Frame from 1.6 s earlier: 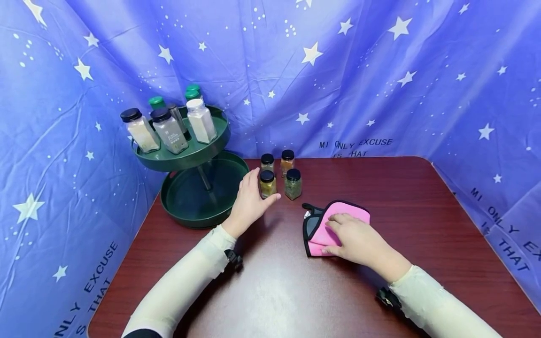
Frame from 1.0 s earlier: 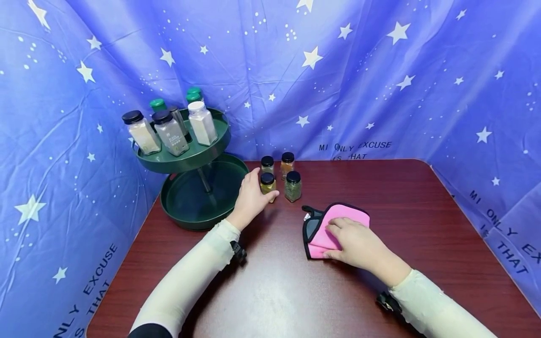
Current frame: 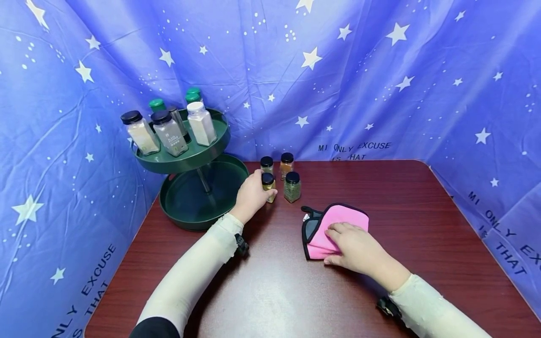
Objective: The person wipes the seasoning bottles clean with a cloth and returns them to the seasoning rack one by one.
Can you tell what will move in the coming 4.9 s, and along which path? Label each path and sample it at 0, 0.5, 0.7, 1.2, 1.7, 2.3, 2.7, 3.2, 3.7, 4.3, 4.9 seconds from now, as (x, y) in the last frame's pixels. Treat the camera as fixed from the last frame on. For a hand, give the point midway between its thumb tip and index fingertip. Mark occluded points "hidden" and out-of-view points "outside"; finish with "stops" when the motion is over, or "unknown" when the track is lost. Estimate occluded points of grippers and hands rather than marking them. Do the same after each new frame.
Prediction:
small black-lidded jar of yellow seasoning: (268, 187) (269, 187) (269, 187) (270, 189) (271, 190) (278, 198) (281, 207) (285, 222) (288, 233) stops
left hand: (276, 182) (276, 181) (276, 180) (277, 182) (279, 183) (287, 192) (290, 201) (294, 217) (297, 228) stops

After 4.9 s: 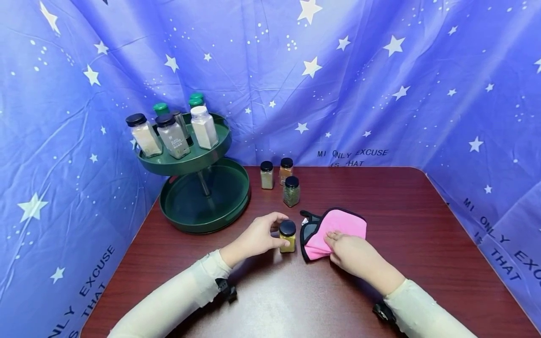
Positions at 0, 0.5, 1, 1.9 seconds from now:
pink cloth with black trim: (332, 234) (331, 228) (331, 220) (299, 218)
right hand: (337, 245) (341, 242) (346, 224) (306, 217)

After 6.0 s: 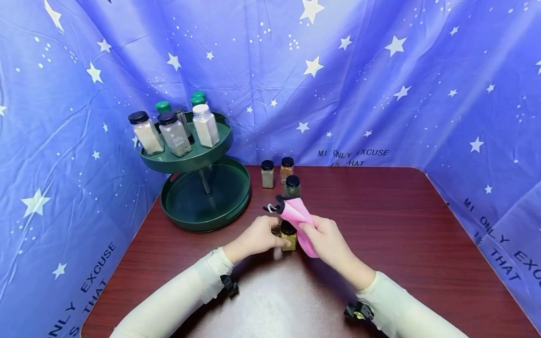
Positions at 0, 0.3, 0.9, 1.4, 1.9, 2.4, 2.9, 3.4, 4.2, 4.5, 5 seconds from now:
pink cloth with black trim: (298, 221) (300, 220) (306, 223) (304, 228) (307, 219) (303, 231) (311, 219) (315, 218) stops
right hand: (309, 231) (310, 227) (316, 221) (313, 225) (320, 217) (312, 230) (325, 212) (331, 211) stops

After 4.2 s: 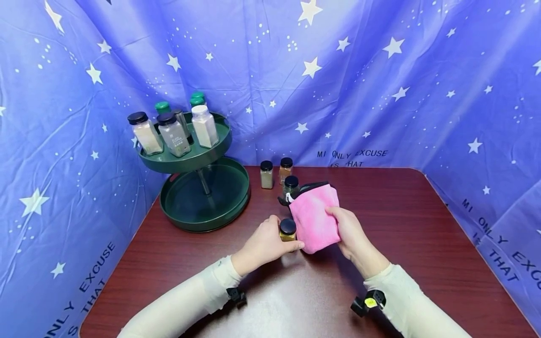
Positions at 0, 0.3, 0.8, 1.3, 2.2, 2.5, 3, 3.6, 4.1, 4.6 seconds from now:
pink cloth with black trim: (315, 218) (315, 218) (313, 219) (310, 219) (301, 221) (300, 228) (303, 218) (301, 226) stops
right hand: (330, 211) (331, 212) (328, 212) (323, 213) (310, 219) (308, 229) (313, 214) (310, 224) stops

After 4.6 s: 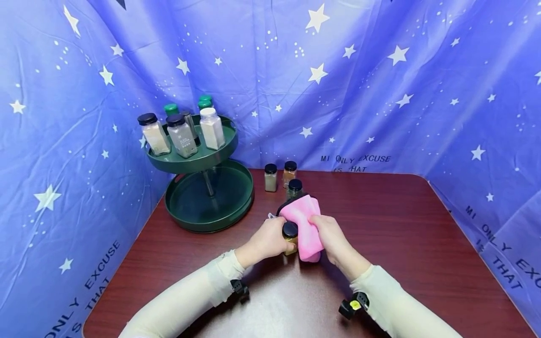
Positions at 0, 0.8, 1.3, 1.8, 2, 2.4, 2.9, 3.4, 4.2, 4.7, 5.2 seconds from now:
pink cloth with black trim: (304, 226) (313, 219) (316, 220) (317, 220) (317, 220) (317, 220) (317, 220) (314, 219) (306, 231) (306, 219) (305, 228)
right hand: (314, 222) (330, 213) (332, 214) (333, 214) (333, 214) (333, 214) (333, 214) (330, 213) (316, 230) (320, 216) (315, 224)

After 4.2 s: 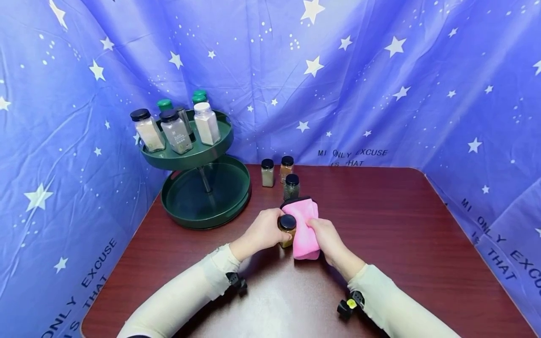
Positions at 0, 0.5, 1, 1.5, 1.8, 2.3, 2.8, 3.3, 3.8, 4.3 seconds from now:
pink cloth with black trim: (303, 226) (303, 215) (302, 223) (302, 222) (302, 223) (307, 215) (311, 216) stops
right hand: (313, 226) (316, 212) (312, 220) (314, 217) (313, 222) (323, 209) (327, 208) stops

